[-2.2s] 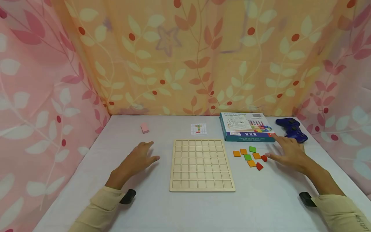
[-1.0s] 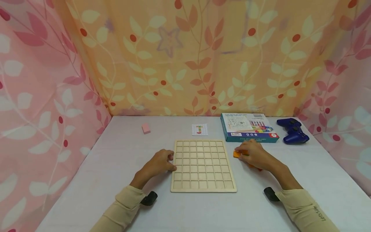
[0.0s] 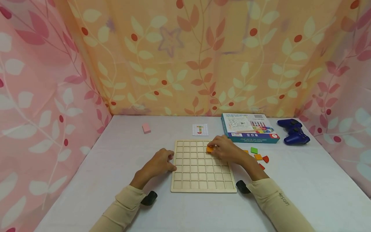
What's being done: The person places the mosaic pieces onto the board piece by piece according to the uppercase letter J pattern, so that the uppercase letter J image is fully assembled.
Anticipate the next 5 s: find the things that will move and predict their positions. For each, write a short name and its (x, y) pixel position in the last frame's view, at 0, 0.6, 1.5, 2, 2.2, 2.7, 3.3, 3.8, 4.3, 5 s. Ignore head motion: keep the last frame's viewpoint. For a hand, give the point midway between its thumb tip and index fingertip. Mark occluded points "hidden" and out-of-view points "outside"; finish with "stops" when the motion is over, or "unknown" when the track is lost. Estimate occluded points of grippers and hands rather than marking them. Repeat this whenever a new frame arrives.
orange square tile: (210, 150) (197, 149) (194, 149) stops
orange square tile: (246, 151) (246, 151) (246, 151) (246, 151) (246, 151) (246, 151) (245, 153) (245, 155) (236, 154) (213, 150)
right hand: (209, 151) (195, 151) (194, 151) (212, 151) (223, 151) (244, 155) (243, 156) (244, 157) (235, 156) (212, 152)

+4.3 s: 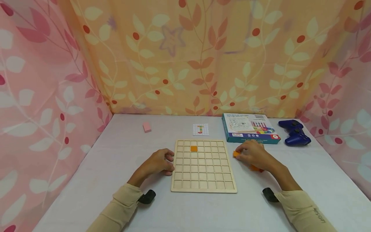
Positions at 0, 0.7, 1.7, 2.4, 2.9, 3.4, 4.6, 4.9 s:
orange square tile: (237, 154) (214, 150) (208, 149) stops
green square tile: (255, 151) (255, 151) (255, 151) hidden hidden (255, 150) (239, 147) (229, 148)
right hand: (236, 156) (213, 152) (207, 151) (226, 149) (246, 148) (253, 152) (238, 150) (228, 150)

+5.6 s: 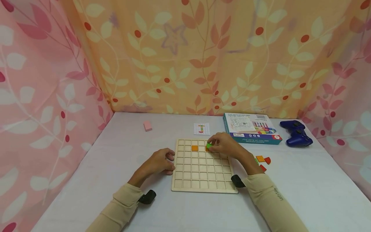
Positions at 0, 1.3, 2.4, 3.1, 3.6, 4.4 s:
green square tile: (209, 146) (201, 148) stops
orange square tile: (260, 159) (260, 159) hidden (261, 159) (256, 157) (227, 154)
right hand: (207, 147) (204, 148) (254, 158) (261, 161) (254, 158) (226, 155)

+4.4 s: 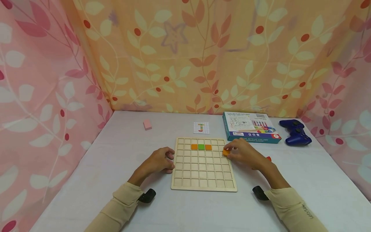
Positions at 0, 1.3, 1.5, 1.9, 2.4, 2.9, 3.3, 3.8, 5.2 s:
orange square tile: (226, 153) (202, 152) stops
green square tile: (253, 160) (253, 160) (253, 160) (253, 160) (253, 159) (253, 159) (253, 159) (253, 158) (219, 156)
right hand: (225, 154) (201, 153) (201, 155) (205, 154) (224, 155) (244, 155) (251, 159) (253, 159) (217, 159)

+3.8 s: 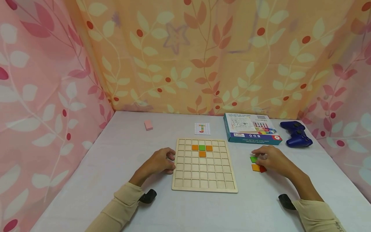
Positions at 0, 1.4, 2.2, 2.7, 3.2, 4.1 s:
green square tile: (254, 159) (219, 157) (204, 160) stops
right hand: (254, 160) (218, 159) (203, 162) (202, 164) (215, 159) (250, 166)

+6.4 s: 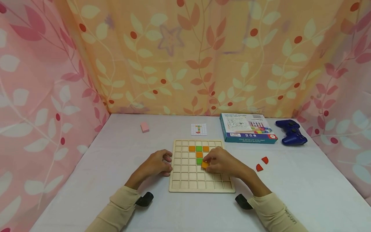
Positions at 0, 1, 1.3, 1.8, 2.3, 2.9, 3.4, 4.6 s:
right hand: (203, 167) (199, 170) (200, 170) (200, 170) (207, 164) (237, 158) (258, 160) (264, 163)

